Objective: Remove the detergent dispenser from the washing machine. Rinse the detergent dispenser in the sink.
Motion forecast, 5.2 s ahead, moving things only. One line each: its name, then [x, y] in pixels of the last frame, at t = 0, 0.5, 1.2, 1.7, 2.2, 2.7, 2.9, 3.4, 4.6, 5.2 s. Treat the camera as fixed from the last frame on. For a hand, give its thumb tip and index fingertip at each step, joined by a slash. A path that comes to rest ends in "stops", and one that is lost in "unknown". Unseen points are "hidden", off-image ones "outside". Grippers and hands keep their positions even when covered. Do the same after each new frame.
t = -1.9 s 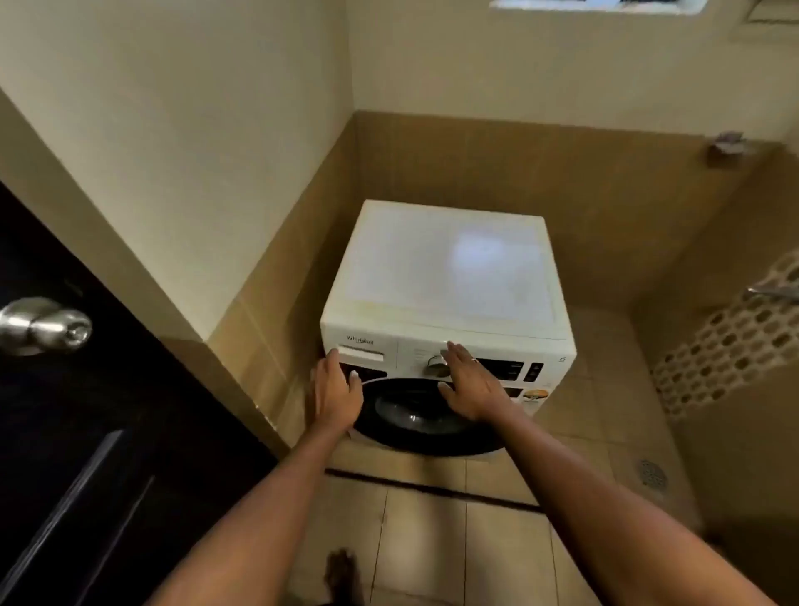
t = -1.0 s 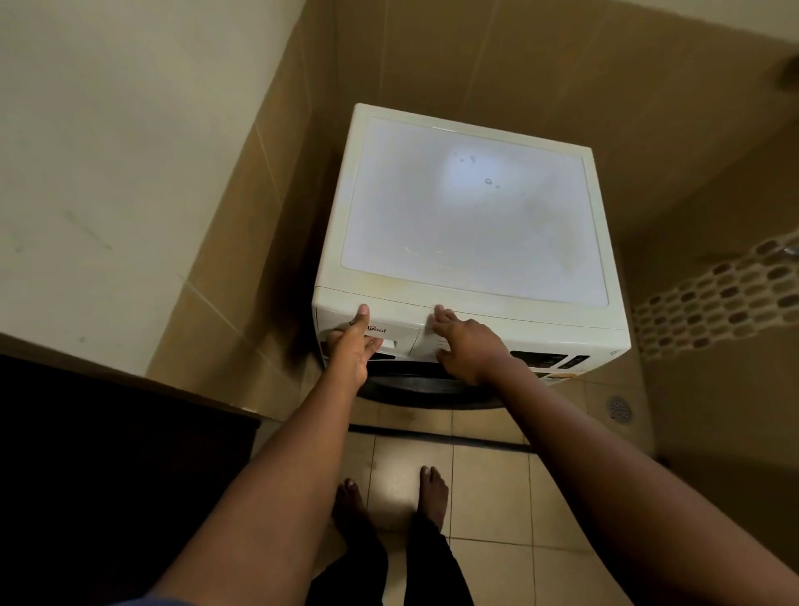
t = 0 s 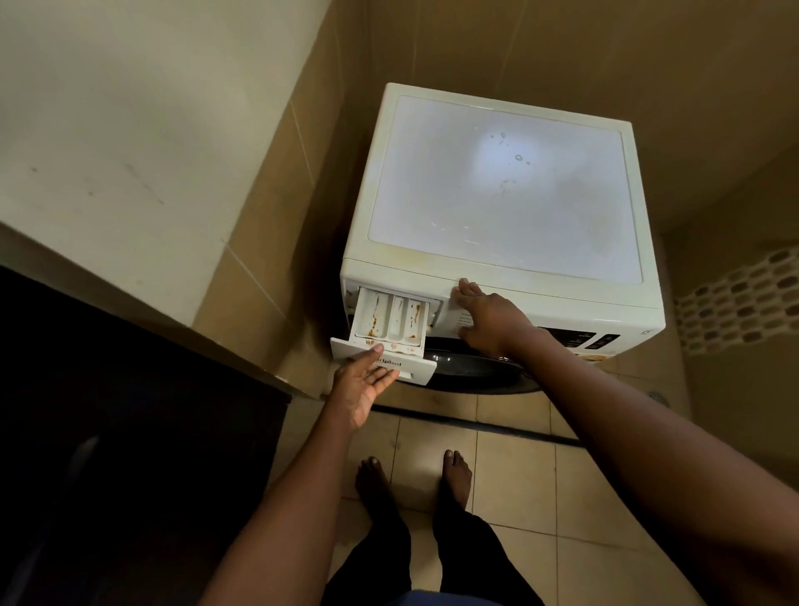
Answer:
white detergent dispenser drawer: [390, 324] [389, 331] [387, 329] [385, 329] [365, 380] [431, 409] [513, 426] outside outside outside
left hand: [385, 351]/[382, 349] [383, 374]/[379, 367] [381, 370]/[383, 368] [380, 372]/[380, 369] [337, 445]/[344, 433] [367, 429]/[373, 423] [457, 419]/[456, 414] [790, 482]/[770, 482] outside outside
right hand: [467, 331]/[455, 286] [467, 334]/[456, 290] [419, 302]/[418, 327] [418, 301]/[419, 324] [399, 359]/[396, 381] [525, 403]/[493, 417] [616, 454]/[576, 456] outside outside outside

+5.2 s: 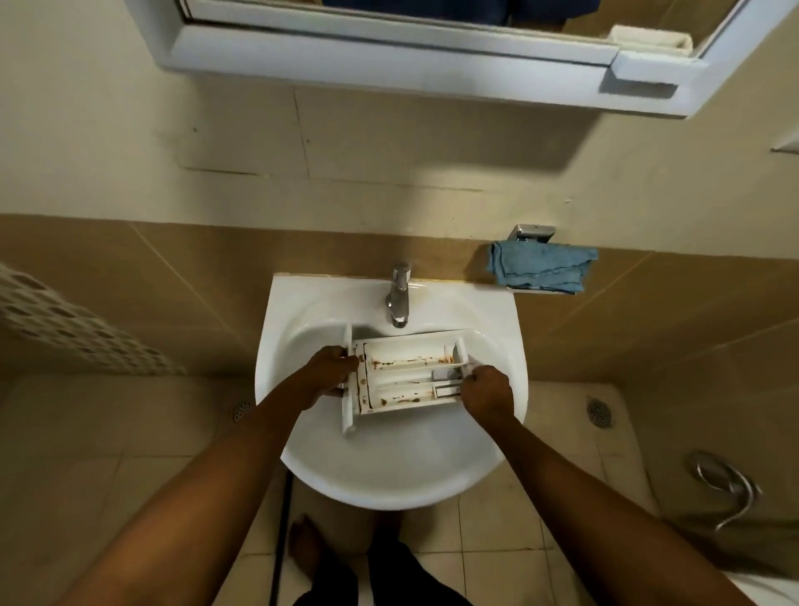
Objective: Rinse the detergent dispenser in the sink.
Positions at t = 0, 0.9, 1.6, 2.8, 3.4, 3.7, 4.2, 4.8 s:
left hand: [355, 363]/[358, 362] [356, 359]/[340, 348] [355, 327]/[358, 311] [400, 285]/[413, 259] [405, 285]/[410, 258] [407, 286]/[409, 259] [404, 289]/[411, 252] [407, 281]/[403, 255]
right hand: [468, 377]/[469, 385] [460, 369]/[479, 365] [433, 365]/[429, 361] [439, 341]/[431, 339] [440, 339]/[435, 339] [442, 337]/[439, 337] [440, 334]/[440, 335] [427, 336]/[422, 335]

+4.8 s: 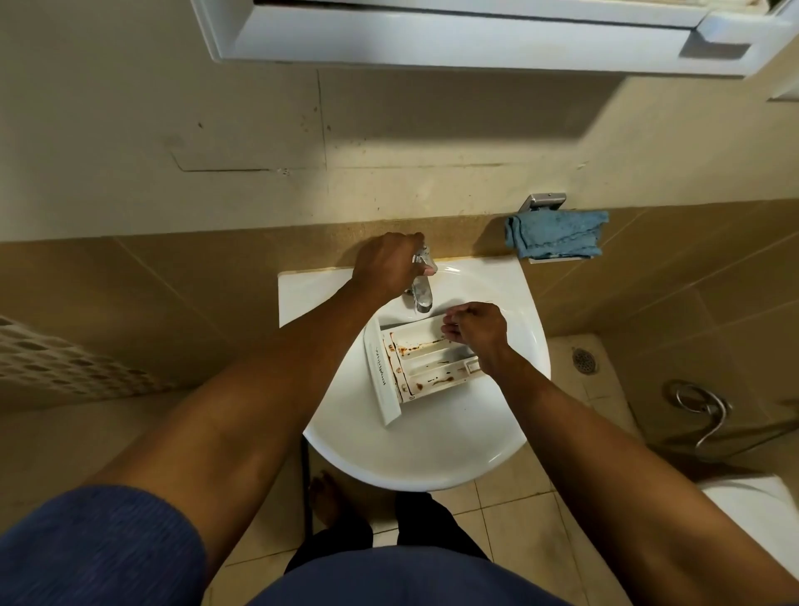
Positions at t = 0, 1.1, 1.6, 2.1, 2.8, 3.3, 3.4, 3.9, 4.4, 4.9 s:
left hand: [429, 265]/[419, 239] [393, 266]/[381, 246] [382, 333]/[371, 342] [401, 365]/[377, 354] [401, 378]/[391, 356] stops
right hand: [450, 317]/[445, 317] [422, 308]/[419, 305] [436, 330]/[434, 331] [413, 357]/[396, 356] [421, 376]/[405, 367] [404, 363]/[401, 358] [398, 347]/[395, 348] [400, 330]/[402, 333] [400, 331]/[407, 339] [398, 336]/[407, 349]

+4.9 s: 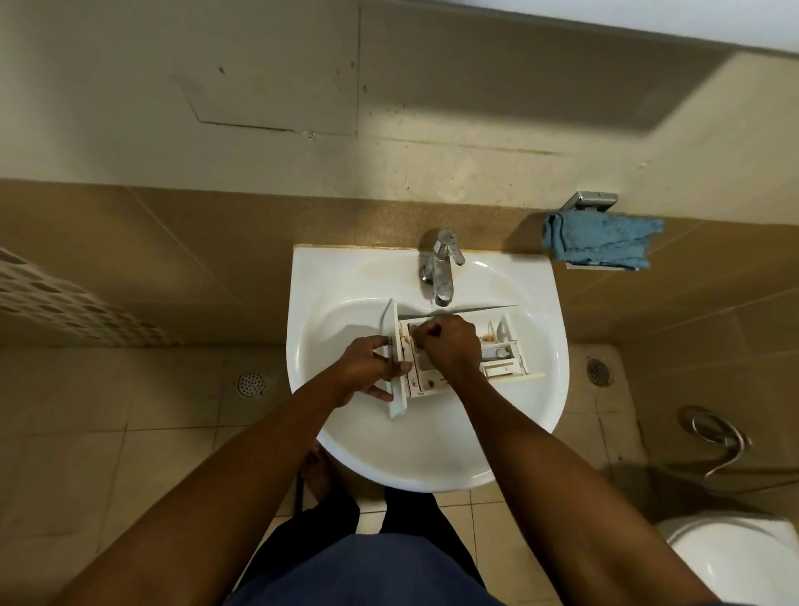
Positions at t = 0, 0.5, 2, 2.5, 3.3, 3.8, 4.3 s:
right hand: [413, 327]/[420, 342] [440, 295]/[428, 294] [423, 373]/[402, 366] [415, 388]/[412, 383] [404, 336]/[410, 332] [418, 343]/[417, 343] [413, 341]/[412, 340]

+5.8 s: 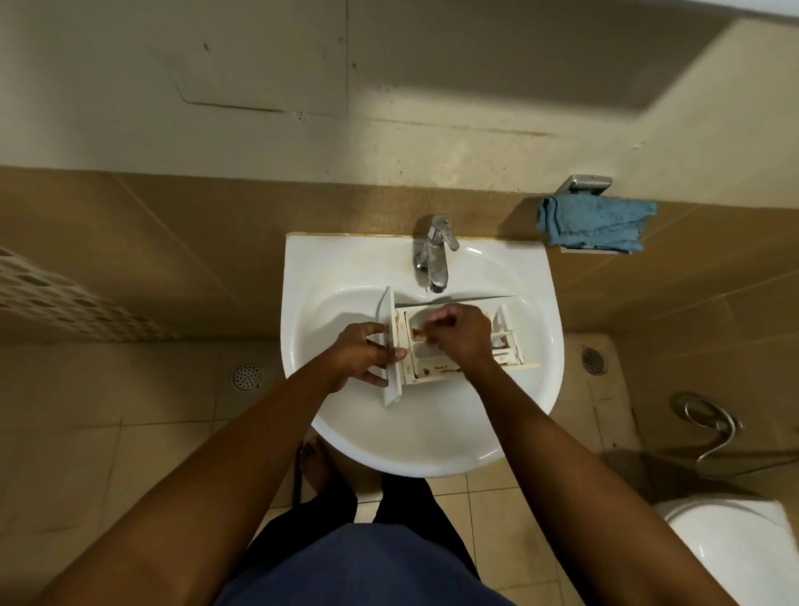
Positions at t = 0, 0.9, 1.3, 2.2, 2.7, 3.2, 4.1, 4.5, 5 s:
right hand: [424, 332]/[425, 326] [423, 368]/[419, 355] [423, 375]/[421, 356] [419, 373]/[417, 361] [419, 395]/[421, 376] [422, 389]/[421, 380] [444, 280]/[426, 275] [430, 350]/[413, 366] [413, 377]/[416, 374]

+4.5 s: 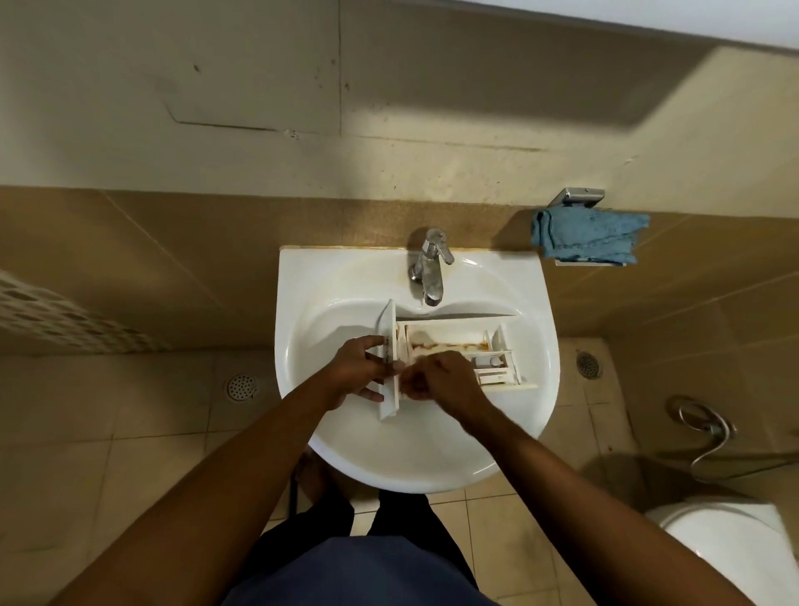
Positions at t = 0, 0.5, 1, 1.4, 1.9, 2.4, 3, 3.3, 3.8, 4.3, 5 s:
right hand: [424, 365]/[408, 380] [408, 392]/[411, 388] [404, 364]/[412, 361] [406, 369]/[410, 368] [401, 347]/[410, 346] [401, 326]/[412, 335] [406, 322]/[421, 325] [405, 315]/[417, 329] [407, 342]/[407, 337] [437, 292]/[425, 298] [423, 370]/[405, 383]

